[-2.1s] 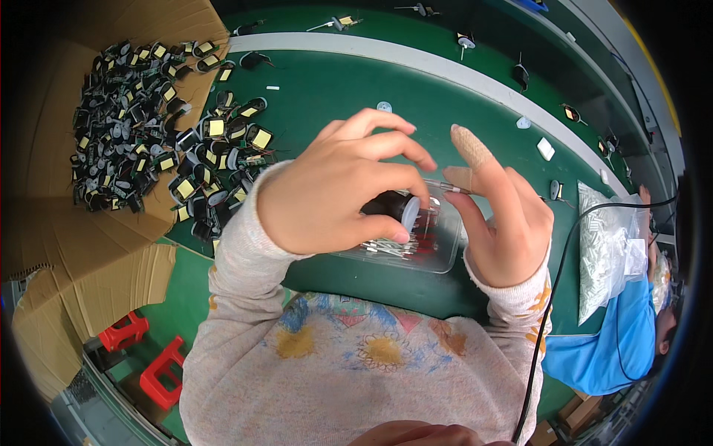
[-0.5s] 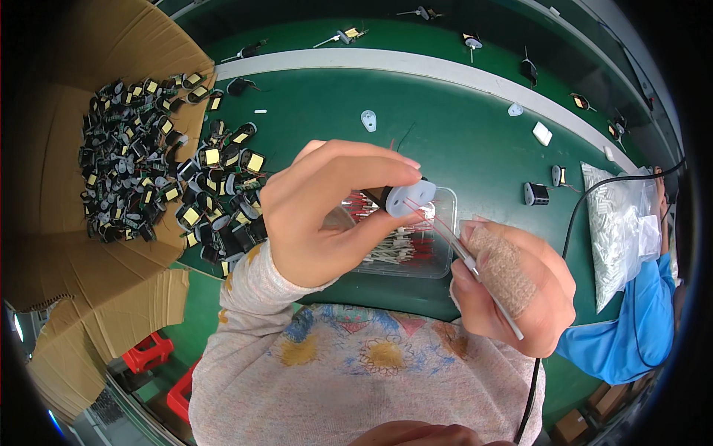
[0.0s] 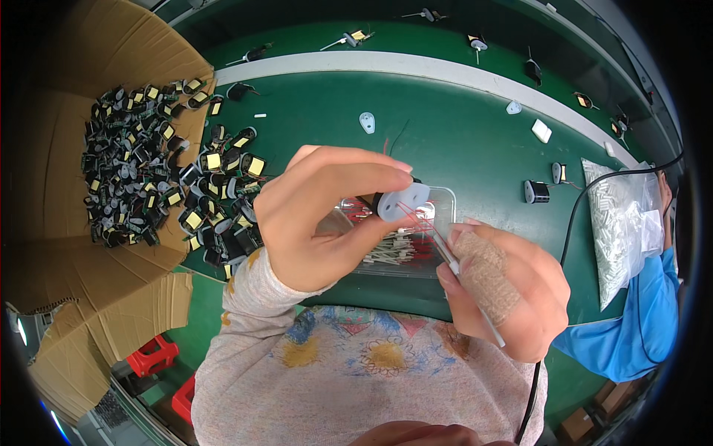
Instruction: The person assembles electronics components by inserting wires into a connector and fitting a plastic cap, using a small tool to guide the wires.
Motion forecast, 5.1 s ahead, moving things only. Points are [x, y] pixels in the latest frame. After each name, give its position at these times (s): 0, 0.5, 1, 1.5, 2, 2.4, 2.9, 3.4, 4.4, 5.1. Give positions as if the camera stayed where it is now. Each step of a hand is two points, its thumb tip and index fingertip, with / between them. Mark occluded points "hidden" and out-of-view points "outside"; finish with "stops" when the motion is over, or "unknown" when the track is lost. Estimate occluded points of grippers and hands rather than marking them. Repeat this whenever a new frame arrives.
black component with grey cap: [396, 202] [395, 202] [397, 200] [407, 211] [405, 220] [383, 118] [441, 40] stops
black component with grey cap: [244, 137] [244, 137] [244, 137] [244, 137] [244, 137] [244, 137] [260, 122] [285, 100] [411, 221] [414, 199]
white pin with red wires: [452, 263] [451, 263] [453, 251] [458, 216] [439, 213] [405, 112] [433, 54] stops
white pin with red wires: hidden hidden hidden hidden hidden hidden hidden hidden [474, 184] [545, 221]
left hand: [400, 213]/[388, 178] [394, 209]/[386, 179] [389, 211]/[396, 177] [418, 245]/[389, 210] [414, 238]/[390, 212] [390, 133]/[374, 110] [265, 133]/[240, 115] [269, 68]/[301, 70] [424, 272]/[439, 215] [436, 249]/[439, 182]
right hand: [454, 259]/[472, 254] [442, 259]/[475, 263] [443, 246]/[469, 240] [463, 225]/[471, 201] [453, 240]/[442, 205] [422, 105]/[407, 102] [437, 51]/[445, 13] [399, 216]/[381, 204] [462, 195]/[481, 153] [545, 234]/[572, 206]

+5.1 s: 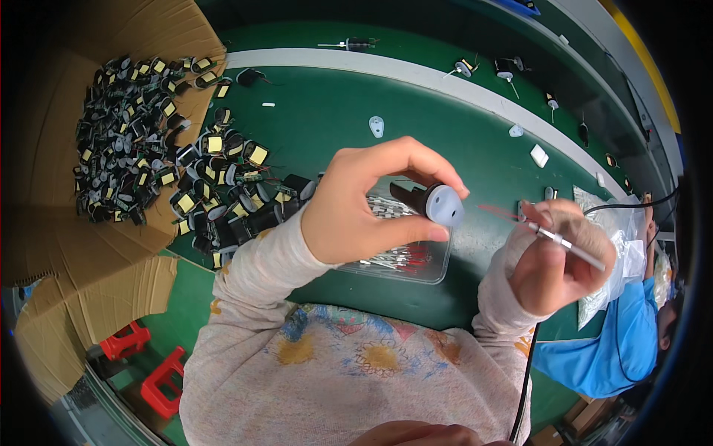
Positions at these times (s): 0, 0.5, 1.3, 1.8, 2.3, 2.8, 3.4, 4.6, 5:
black component with grey cap: [431, 203] [432, 211] [436, 211] [438, 211] [444, 212] [438, 209] [454, 214] [397, 100] [469, 52]
white pin with red wires: [546, 233] [500, 262] [498, 260] [485, 268] [489, 261] [479, 267] [483, 222] [435, 96] [459, 85]
left hand: [444, 252]/[452, 190] [437, 235]/[436, 194] [431, 225]/[430, 193] [436, 220]/[429, 192] [432, 212]/[435, 193] [422, 217]/[420, 186] [437, 233]/[433, 209] [388, 107]/[378, 78] [297, 193]/[298, 171]
right hand: [546, 244]/[569, 222] [472, 260]/[496, 251] [483, 259]/[513, 248] [469, 263]/[498, 263] [475, 262]/[503, 255] [453, 265]/[494, 270] [476, 241]/[487, 218] [451, 87]/[436, 88] [476, 57]/[489, 32]

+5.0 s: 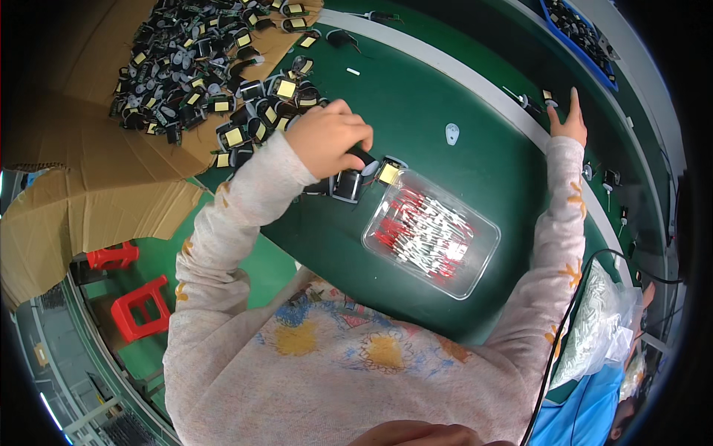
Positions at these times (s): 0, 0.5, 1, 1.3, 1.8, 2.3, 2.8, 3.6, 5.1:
black component with grey cap: [549, 99] [614, 186] stops
black component with grey cap: [362, 159] [370, 145] [412, 133] [617, 236] [638, 197] [561, 228] [583, 224] [608, 233] [628, 256]
white pin with red wires: [545, 131] [572, 133] stops
white pin with red wires: hidden hidden [511, 251] [599, 272] [599, 216] [605, 223] [608, 274] [585, 281] [599, 259]
left hand: [354, 167]/[364, 146] [369, 145]/[366, 131] [390, 123]/[401, 111] [509, 208]/[521, 161] [504, 222]/[518, 174] [488, 281]/[502, 243] [501, 260]/[523, 219] [493, 241]/[514, 209] [497, 239]/[503, 219]
right hand: [552, 106]/[571, 89] [438, 236]/[429, 222] [467, 226]/[472, 209] [526, 230]/[522, 207] [578, 225]/[585, 199] [520, 235]/[535, 220] [589, 281]/[600, 269] [528, 284]/[562, 278] [516, 282]/[540, 246]

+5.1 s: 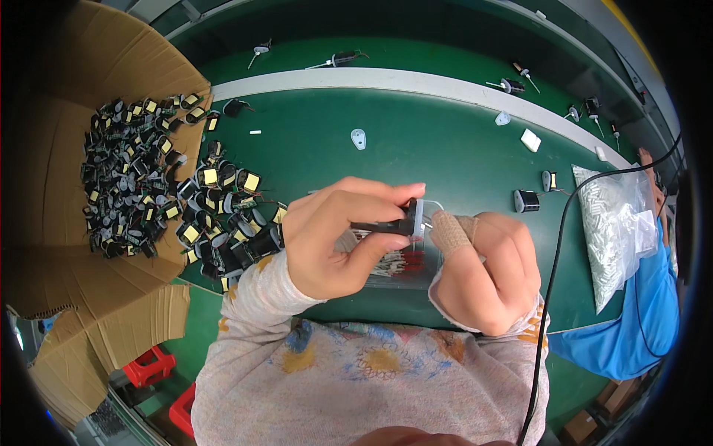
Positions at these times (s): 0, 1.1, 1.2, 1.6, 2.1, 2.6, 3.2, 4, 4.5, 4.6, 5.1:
black component with grey cap: [399, 219] [430, 37] [433, 40] [435, 72] stops
black component with grey cap: [234, 108] [234, 108] [234, 108] [249, 99] [291, 77] [329, 165] [305, 172] [393, 258] [400, 238] [410, 219] [414, 236]
white pin with red wires: [430, 224] [440, 42] [440, 42] [454, 45] [483, 52] stops
white pin with red wires: hidden hidden hidden hidden hidden hidden [416, 214] [458, 216] [553, 218] [551, 252] [507, 266]
left hand: [405, 229]/[390, 210] [284, 113]/[268, 97] [271, 113]/[258, 102] [265, 100]/[242, 94] [302, 89]/[297, 57] [355, 190]/[352, 116] [316, 204]/[320, 125] [408, 296]/[427, 248] [419, 273]/[431, 227] [428, 253]/[432, 207] [422, 250]/[427, 214]
right hand: [458, 258]/[448, 215] [454, 42]/[454, 45] [461, 38]/[462, 38] [411, 184]/[406, 173] [395, 234]/[387, 232] [389, 232]/[370, 213] [429, 193]/[429, 157] [444, 226]/[456, 202] [556, 226]/[567, 200] [527, 272]/[565, 236] [468, 285]/[500, 261]

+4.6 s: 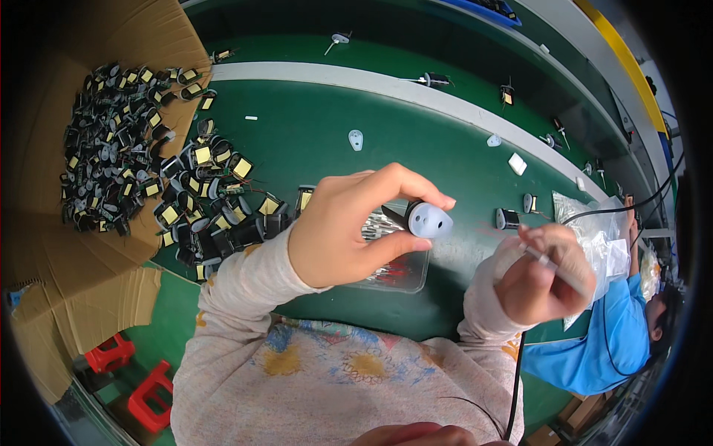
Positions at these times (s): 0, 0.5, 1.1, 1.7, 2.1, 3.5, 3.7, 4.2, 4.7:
black component with grey cap: [422, 219] [428, 235] [433, 248] [430, 244] [435, 246] [438, 250] [448, 249] [433, 237] [382, 126]
white pin with red wires: [543, 259] [507, 266] [513, 267] [492, 298] [478, 302] [475, 257] [466, 254] [456, 235] [417, 122]
left hand: [427, 254]/[437, 210] [421, 251]/[433, 216] [420, 258]/[442, 228] [417, 254]/[431, 224] [415, 248]/[429, 224] [417, 260]/[417, 229] [420, 262]/[416, 240] [419, 244]/[414, 222] [366, 134]/[359, 94]
right hand: [523, 274]/[555, 247] [466, 285]/[498, 264] [476, 291]/[506, 258] [450, 297]/[479, 291] [442, 303]/[478, 302] [453, 267]/[472, 239] [456, 269]/[470, 245] [447, 236]/[452, 220] [425, 115]/[416, 113]

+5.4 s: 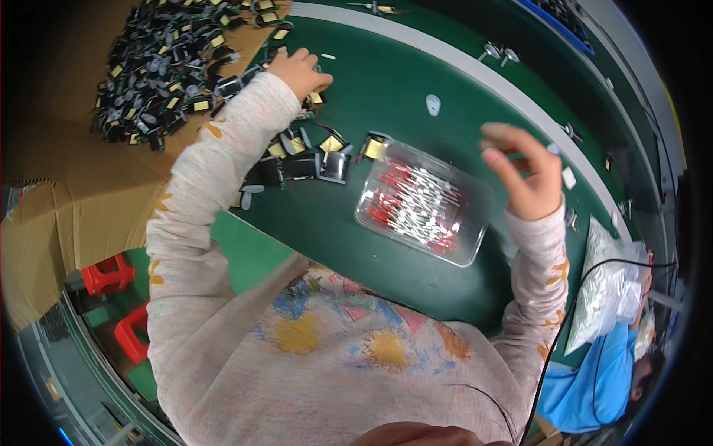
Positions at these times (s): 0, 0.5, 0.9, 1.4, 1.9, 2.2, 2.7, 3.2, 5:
black component with grey cap: hidden [365, 43] [469, 89] [480, 90] [476, 110] [497, 147] [493, 180] [487, 212] [506, 175]
white pin with red wires: hidden hidden hidden hidden [527, 200] [582, 206] [510, 194] [536, 211] [548, 247]
left hand: [303, 86]/[315, 87] [375, 59]/[374, 33] [484, 120]/[463, 49] [464, 107]/[490, 76] [456, 128]/[481, 86] [484, 181]/[510, 136] [482, 192]/[492, 185] [470, 244]/[502, 206] [503, 189]/[520, 157]
right hand: [488, 156]/[488, 130] [422, 209]/[418, 185] [431, 206]/[423, 190] [433, 212]/[424, 182] [524, 204]/[548, 169] [576, 215]/[619, 197] [519, 191]/[612, 130] [544, 197]/[545, 174] [541, 245]/[570, 241]

